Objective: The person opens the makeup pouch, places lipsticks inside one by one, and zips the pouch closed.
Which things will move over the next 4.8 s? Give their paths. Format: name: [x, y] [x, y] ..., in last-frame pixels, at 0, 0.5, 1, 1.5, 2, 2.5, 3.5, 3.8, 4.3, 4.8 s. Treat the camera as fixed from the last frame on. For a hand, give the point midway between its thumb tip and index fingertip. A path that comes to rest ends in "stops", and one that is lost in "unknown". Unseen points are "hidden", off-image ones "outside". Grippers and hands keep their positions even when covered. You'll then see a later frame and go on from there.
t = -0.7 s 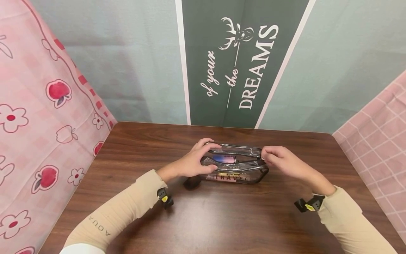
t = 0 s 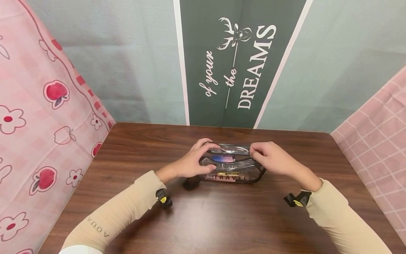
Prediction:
right hand: [259, 156] [255, 156] [243, 157] [232, 155] [228, 156] [237, 155] [247, 151] [249, 152] stops

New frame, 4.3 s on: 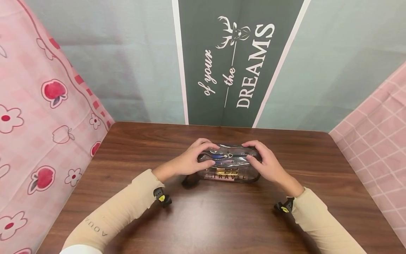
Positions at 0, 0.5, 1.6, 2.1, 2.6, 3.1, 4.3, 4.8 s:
left hand: [221, 157] [226, 152] [233, 155] [233, 154] [233, 152] [225, 153] [215, 147] [202, 148]

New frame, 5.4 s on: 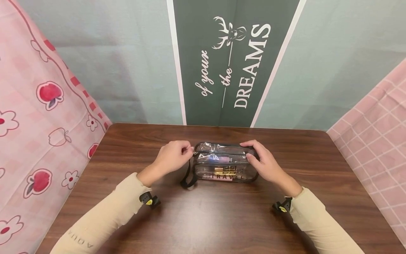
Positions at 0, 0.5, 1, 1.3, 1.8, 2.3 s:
left hand: [190, 153] [187, 163] [190, 166] [190, 166] [195, 157] unknown

